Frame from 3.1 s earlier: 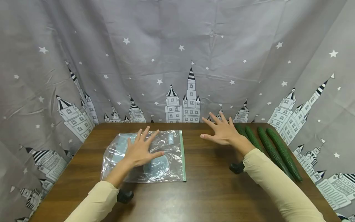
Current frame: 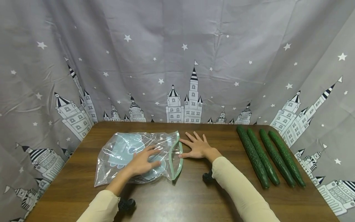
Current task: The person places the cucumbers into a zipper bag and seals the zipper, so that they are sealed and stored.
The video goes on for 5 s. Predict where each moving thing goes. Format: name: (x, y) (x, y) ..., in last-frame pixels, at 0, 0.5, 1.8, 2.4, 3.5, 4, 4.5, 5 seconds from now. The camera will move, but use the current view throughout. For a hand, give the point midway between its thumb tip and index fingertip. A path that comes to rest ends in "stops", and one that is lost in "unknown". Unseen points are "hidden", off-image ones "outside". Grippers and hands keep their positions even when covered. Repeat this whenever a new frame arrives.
left hand: (155, 155) (151, 152) (163, 154) (166, 166) (160, 153) (158, 154) (157, 156) (157, 156)

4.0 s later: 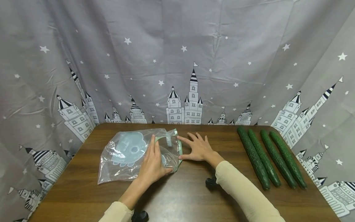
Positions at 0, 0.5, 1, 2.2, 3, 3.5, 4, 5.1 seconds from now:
long green cucumber: (254, 157) (254, 157) (254, 157) (254, 157) (257, 159) (259, 158) (261, 153) (257, 154)
right hand: (172, 146) (178, 146) (202, 143) (247, 160) (248, 166) (251, 164) (254, 160) (262, 150)

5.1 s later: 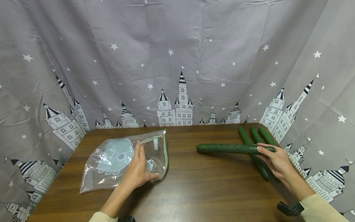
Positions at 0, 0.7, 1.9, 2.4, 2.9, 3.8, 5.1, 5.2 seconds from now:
clear zipper bag: (124, 160) (124, 161) (131, 159) (133, 159) stops
long green cucumber: (235, 149) (223, 138) (181, 139) (171, 142) (161, 145) (158, 147) (141, 154) (140, 154)
left hand: (145, 160) (144, 161) (149, 156) (153, 156) (156, 157) stops
right hand: (251, 146) (240, 135) (196, 131) (183, 134) (171, 137) (172, 143) (167, 142) (170, 141)

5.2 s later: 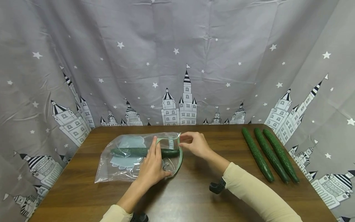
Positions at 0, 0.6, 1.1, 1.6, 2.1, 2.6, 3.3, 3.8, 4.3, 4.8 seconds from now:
long green cucumber: (258, 155) (258, 155) (258, 155) (258, 155) (258, 155) (258, 156) (255, 146) (251, 140) (243, 143) (229, 162)
left hand: (159, 157) (157, 158) (153, 163) (151, 167) stops
right hand: (173, 140) (192, 140) (217, 141) (241, 146) (254, 159) (255, 168) (258, 157) (261, 155) (260, 159) (252, 173)

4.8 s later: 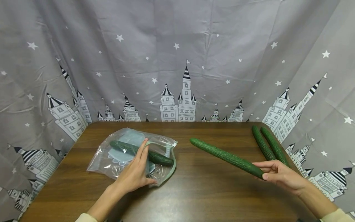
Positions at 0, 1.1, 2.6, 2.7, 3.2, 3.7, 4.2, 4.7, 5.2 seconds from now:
long green cucumber: (228, 158) (173, 160) (142, 153) (141, 153) (139, 154) (136, 160) (135, 167) stops
right hand: (250, 170) (198, 169) (162, 163) (161, 162) (157, 160) (156, 162) (158, 166) (177, 160) (196, 155)

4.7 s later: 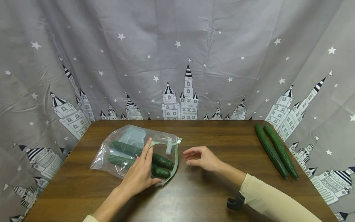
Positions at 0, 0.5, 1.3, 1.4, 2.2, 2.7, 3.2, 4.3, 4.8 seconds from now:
long green cucumber: (271, 152) (271, 152) (271, 152) (271, 152) (271, 152) (271, 152) (274, 151) (273, 145) (269, 139)
right hand: (179, 159) (198, 153) (232, 148) (237, 148) (263, 148) (270, 153) (266, 157) (269, 152) (268, 147)

